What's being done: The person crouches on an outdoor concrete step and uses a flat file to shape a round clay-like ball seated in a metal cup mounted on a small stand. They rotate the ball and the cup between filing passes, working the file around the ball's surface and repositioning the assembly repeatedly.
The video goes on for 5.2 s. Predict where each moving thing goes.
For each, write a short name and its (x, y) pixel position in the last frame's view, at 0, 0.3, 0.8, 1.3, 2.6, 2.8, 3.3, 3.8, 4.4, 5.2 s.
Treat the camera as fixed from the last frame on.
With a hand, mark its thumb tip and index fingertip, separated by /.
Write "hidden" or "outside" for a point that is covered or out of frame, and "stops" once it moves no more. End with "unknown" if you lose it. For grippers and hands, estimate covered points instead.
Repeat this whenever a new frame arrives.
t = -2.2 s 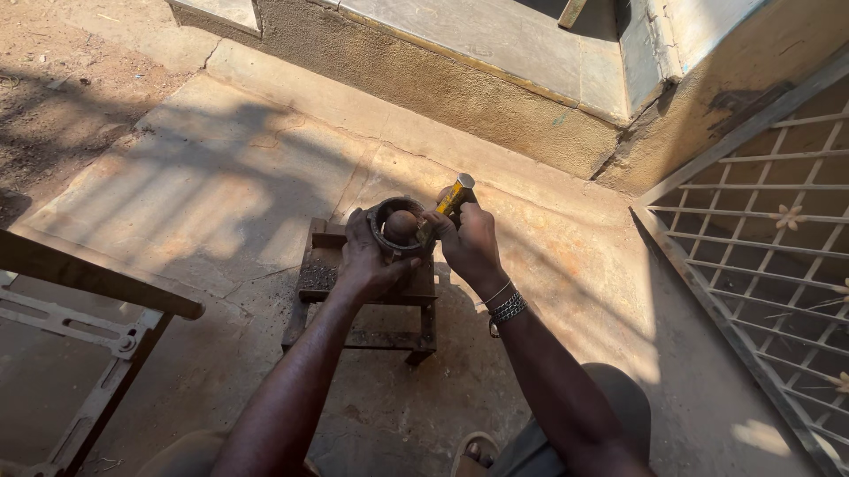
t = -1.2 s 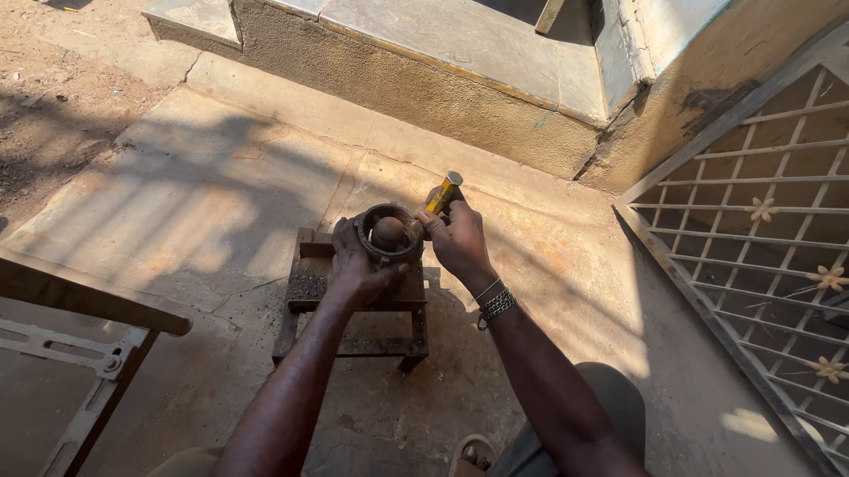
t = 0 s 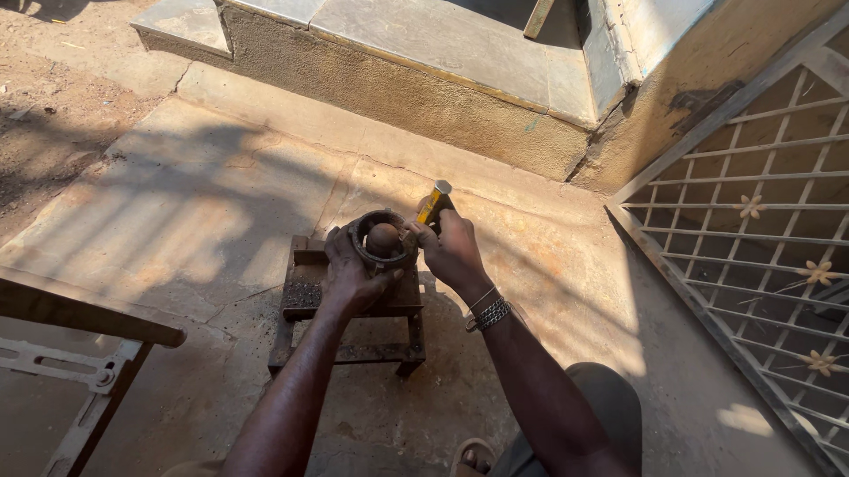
yellow metal chisel-like file: (430, 205) (426, 200) (430, 201) (428, 201) (435, 201) (430, 202) (432, 204) (436, 204) (453, 211) (425, 211)
left hand: (398, 275)/(342, 223) (399, 274)/(343, 224) (399, 274)/(341, 223) (403, 272)/(346, 223) (403, 276)/(347, 223) (404, 274)/(346, 222) (405, 274)/(346, 225) (404, 273)/(348, 221) (398, 274)/(359, 218) (406, 272)/(351, 211)

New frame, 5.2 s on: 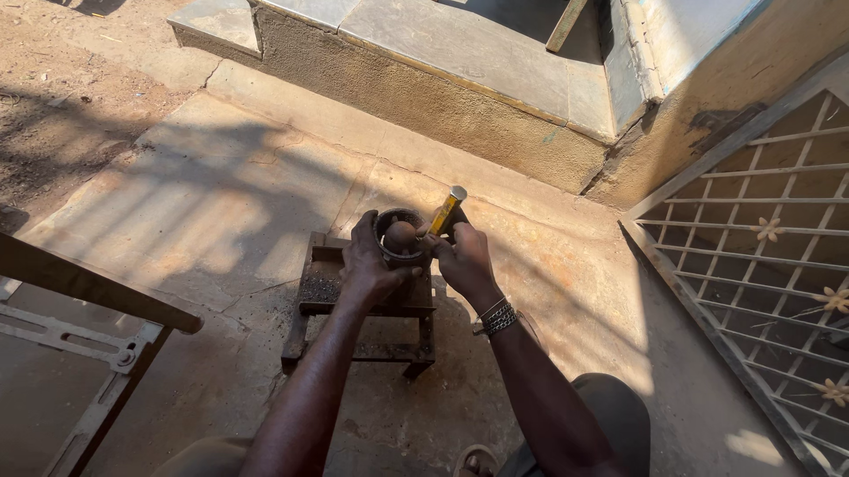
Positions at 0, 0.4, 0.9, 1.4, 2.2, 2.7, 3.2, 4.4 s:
yellow metal chisel-like file: (443, 215) (467, 216) (462, 208) (461, 214) (471, 211) (477, 212) (471, 211) (447, 215)
right hand: (433, 231)/(437, 220) (440, 226)/(445, 211) (438, 221)/(444, 204) (438, 223)/(444, 209) (442, 224)/(444, 207) (447, 223)/(454, 207) (441, 221)/(447, 207) (431, 228)/(444, 217)

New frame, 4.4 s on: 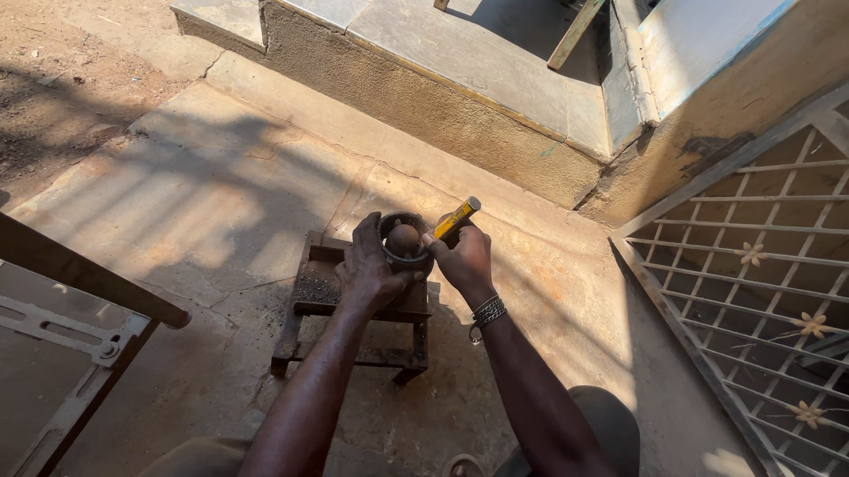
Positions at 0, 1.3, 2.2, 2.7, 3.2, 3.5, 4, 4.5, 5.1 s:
yellow metal chisel-like file: (450, 223) (451, 208) (481, 216) (478, 215) (478, 213) (460, 226) (428, 248) (363, 259) (343, 257)
round metal cup with ball: (405, 240) (404, 241) (402, 241) (402, 240) (402, 242) (401, 242) (398, 244) (384, 256) (384, 262)
left hand: (422, 279)/(372, 212) (424, 279)/(373, 213) (412, 283)/(376, 211) (413, 280)/(373, 211) (412, 280)/(372, 212) (409, 282)/(370, 213) (436, 275)/(424, 253) (355, 248)/(362, 246) (340, 247)/(339, 244)
right hand: (432, 234)/(446, 225) (436, 235)/(442, 229) (448, 229)/(455, 217) (444, 228)/(453, 217) (441, 225)/(449, 216) (439, 250)/(441, 244) (431, 285)/(432, 262) (394, 302)/(411, 228) (394, 294)/(410, 231)

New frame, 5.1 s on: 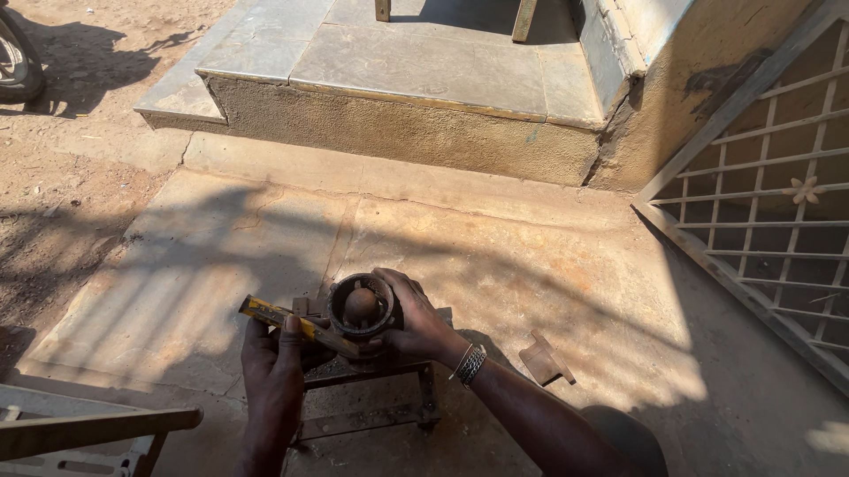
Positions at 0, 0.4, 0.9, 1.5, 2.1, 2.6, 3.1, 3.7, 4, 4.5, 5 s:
yellow metal chisel-like file: (300, 326) (295, 329) (297, 324) (289, 317) (337, 303) (348, 304) (351, 303) (349, 298) (340, 301) (328, 300) (336, 306)
round metal cup with ball: (361, 306) (364, 304) (364, 301) (368, 300) (367, 298) (368, 297) (369, 295) stops
left hand: (292, 318)/(294, 312) (286, 320)/(286, 319) (292, 317)/(289, 315) (303, 314)/(278, 303) (359, 308)/(341, 300) (367, 305)/(354, 298) (373, 306)/(360, 295) (373, 303)/(361, 292) (365, 299)/(353, 289) (352, 297)/(342, 287) (349, 297)/(342, 295)
right hand: (379, 338)/(379, 268) (360, 340)/(389, 271) (377, 336)/(392, 268) (365, 345)/(398, 274) (369, 341)/(396, 273) (369, 341)/(395, 274) (374, 339)/(396, 272) (377, 336)/(399, 273) (374, 338)/(399, 272) (371, 337)/(398, 271) (373, 331)/(395, 266)

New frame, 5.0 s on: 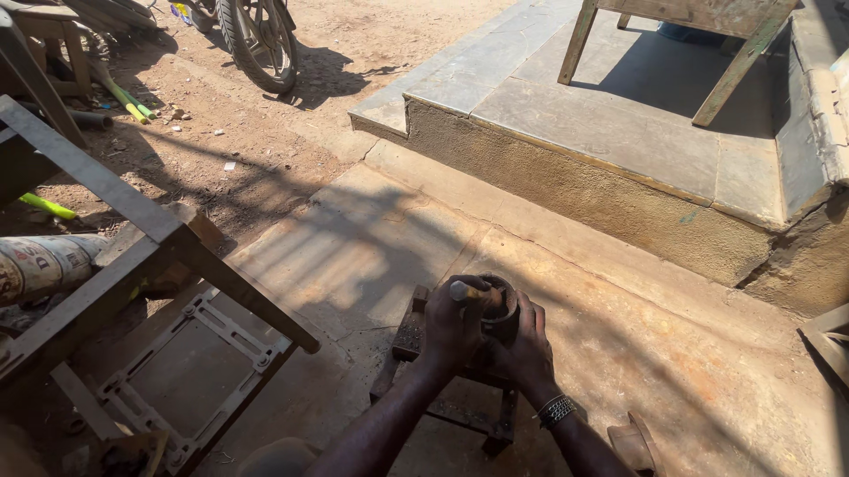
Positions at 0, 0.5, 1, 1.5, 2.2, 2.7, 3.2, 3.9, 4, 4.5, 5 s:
yellow metal chisel-like file: (472, 294) (479, 290) (474, 283) (467, 289) (460, 297) (468, 298) (468, 298) (470, 282) (461, 281) (466, 282) (467, 274)

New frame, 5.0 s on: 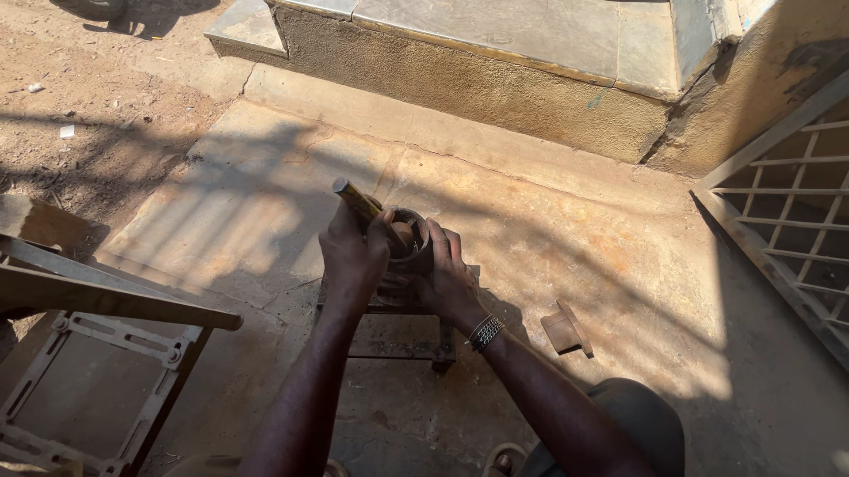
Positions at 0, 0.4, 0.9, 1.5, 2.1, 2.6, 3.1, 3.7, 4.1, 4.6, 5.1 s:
yellow metal chisel-like file: (366, 209) (364, 208) (365, 213) (391, 223) (386, 224) (397, 220) (394, 218) (396, 228) (411, 214) (416, 220) (396, 224)
round metal cup with ball: (405, 237) (404, 236) (400, 235) (402, 235) (400, 234) (406, 234) (407, 230) (405, 230) (386, 234) (386, 234) (399, 231)
left hand: (385, 208)/(374, 205) (388, 212)/(379, 208) (395, 219)/(383, 211) (409, 234)/(397, 220) (407, 231)/(398, 223) (414, 226)/(404, 226) (414, 224)/(406, 223) (421, 221)/(411, 219) (427, 219)/(420, 222) (427, 222)/(418, 227) (416, 224)/(411, 219)
right hand: (407, 276)/(432, 218) (403, 276)/(429, 215) (409, 277)/(429, 217) (403, 274)/(413, 224) (402, 277)/(426, 218) stops

